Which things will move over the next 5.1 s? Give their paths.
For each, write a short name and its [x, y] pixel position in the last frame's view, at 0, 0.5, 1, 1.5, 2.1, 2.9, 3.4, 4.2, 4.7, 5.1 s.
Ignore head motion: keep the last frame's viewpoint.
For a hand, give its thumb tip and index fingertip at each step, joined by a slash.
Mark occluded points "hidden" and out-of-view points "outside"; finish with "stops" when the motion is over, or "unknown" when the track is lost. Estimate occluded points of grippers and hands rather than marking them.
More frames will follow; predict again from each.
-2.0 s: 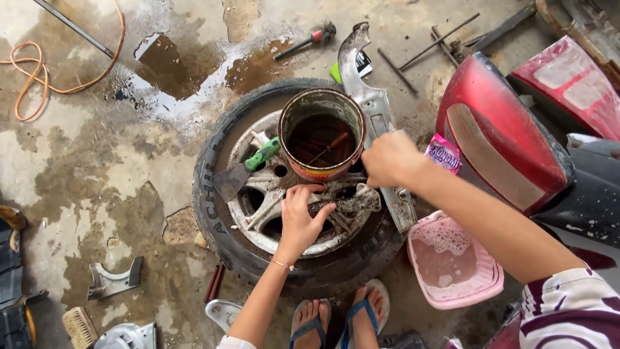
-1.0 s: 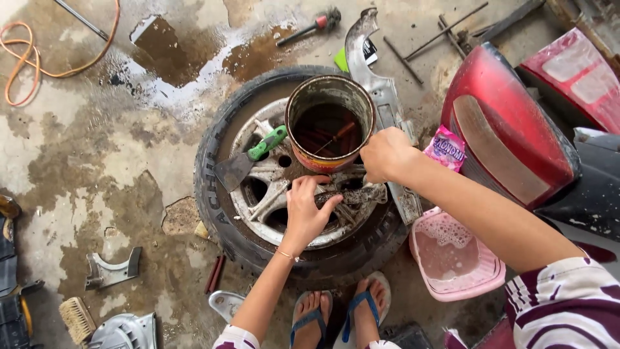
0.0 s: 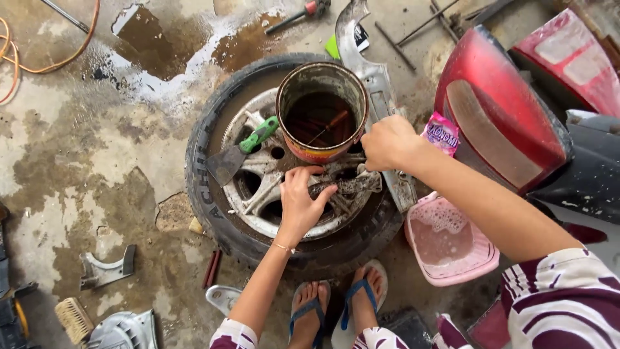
white and purple toothbrush: hidden hidden [384, 158] [396, 176] [395, 178] [382, 176] [389, 181] [384, 187] [387, 215] [458, 234]
right hand: [376, 154]/[386, 150] [355, 147]/[368, 145] [396, 149]/[405, 146] [407, 181]/[409, 179] [404, 185]/[410, 184] [394, 180]/[400, 182] [401, 197]/[403, 192] [389, 209]/[390, 201] [400, 231]/[399, 225] [462, 249]/[466, 252]

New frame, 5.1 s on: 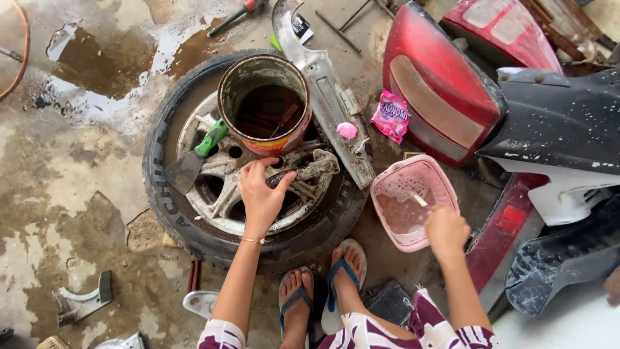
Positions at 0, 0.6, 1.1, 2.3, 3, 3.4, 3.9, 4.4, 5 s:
white and purple toothbrush: [423, 204] [399, 175] [341, 175] [343, 154] [337, 150] [340, 145] [343, 145] [326, 148] [340, 153]
right hand: [428, 217]/[433, 219] [405, 194]/[406, 186] [342, 200]/[338, 185] [358, 159]/[349, 156] [356, 143]/[349, 143] [354, 144]/[349, 143] [353, 142]/[356, 144] [344, 138]/[352, 148] [355, 154]/[351, 152]

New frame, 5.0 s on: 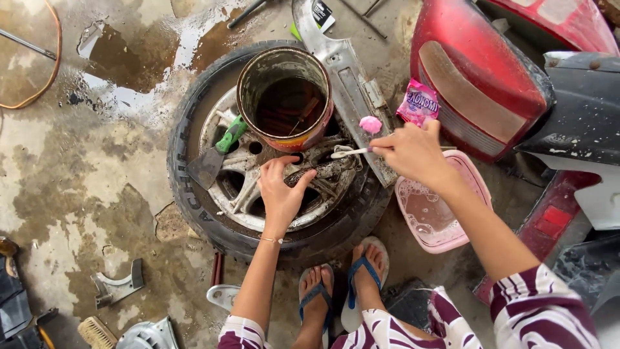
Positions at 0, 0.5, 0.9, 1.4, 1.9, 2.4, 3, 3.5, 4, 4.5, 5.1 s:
white and purple toothbrush: [362, 150] [369, 155] [374, 160] [369, 163] [374, 159] [382, 157] [378, 155] [377, 155] [362, 168] [363, 170] [352, 178]
right hand: [378, 151]/[373, 149] [385, 163]/[384, 159] [387, 169]/[386, 163] [381, 154]/[378, 158] [384, 144]/[383, 147] [390, 147]/[393, 146] [386, 148]/[386, 151] [388, 145]/[388, 145] [371, 187]/[367, 176] [366, 194]/[364, 182] [361, 196]/[357, 184]

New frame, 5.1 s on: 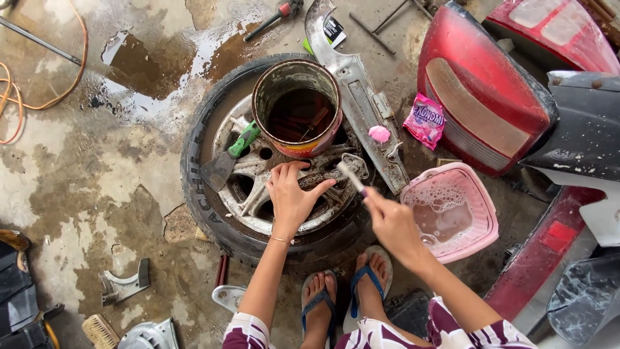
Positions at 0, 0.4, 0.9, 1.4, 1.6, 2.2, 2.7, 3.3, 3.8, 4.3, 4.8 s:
white and purple toothbrush: [359, 186] [366, 182] [371, 182] [373, 179] [367, 165] [370, 167] [354, 176] [355, 192] [346, 197] [358, 189] [365, 183]
right hand: [367, 203]/[364, 192] [367, 204]/[364, 193] [370, 206]/[370, 194] [376, 197]/[374, 187] [380, 174]/[374, 168] [383, 173]/[381, 172] [366, 186]/[374, 195] [363, 212]/[360, 196] [355, 212]/[355, 194] [365, 210]/[365, 196] [366, 204]/[366, 191]

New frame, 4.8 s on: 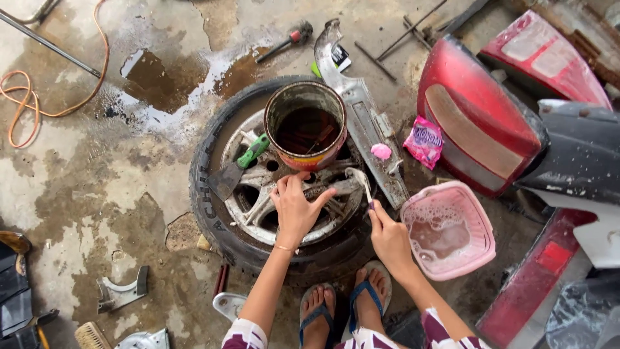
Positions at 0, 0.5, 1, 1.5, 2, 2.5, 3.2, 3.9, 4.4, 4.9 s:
white and purple toothbrush: [369, 197] [370, 199] [370, 200] [354, 213] [374, 200] [367, 204] [376, 195] [358, 202] [370, 197] [370, 196]
right hand: [370, 217]/[370, 204] [371, 218]/[371, 206] [373, 219]/[373, 206] [366, 231]/[364, 215] [375, 221]/[373, 207] [371, 222]/[368, 207] [375, 215]/[373, 202] [366, 224]/[363, 209] [372, 217]/[370, 203] [370, 217]/[368, 203]

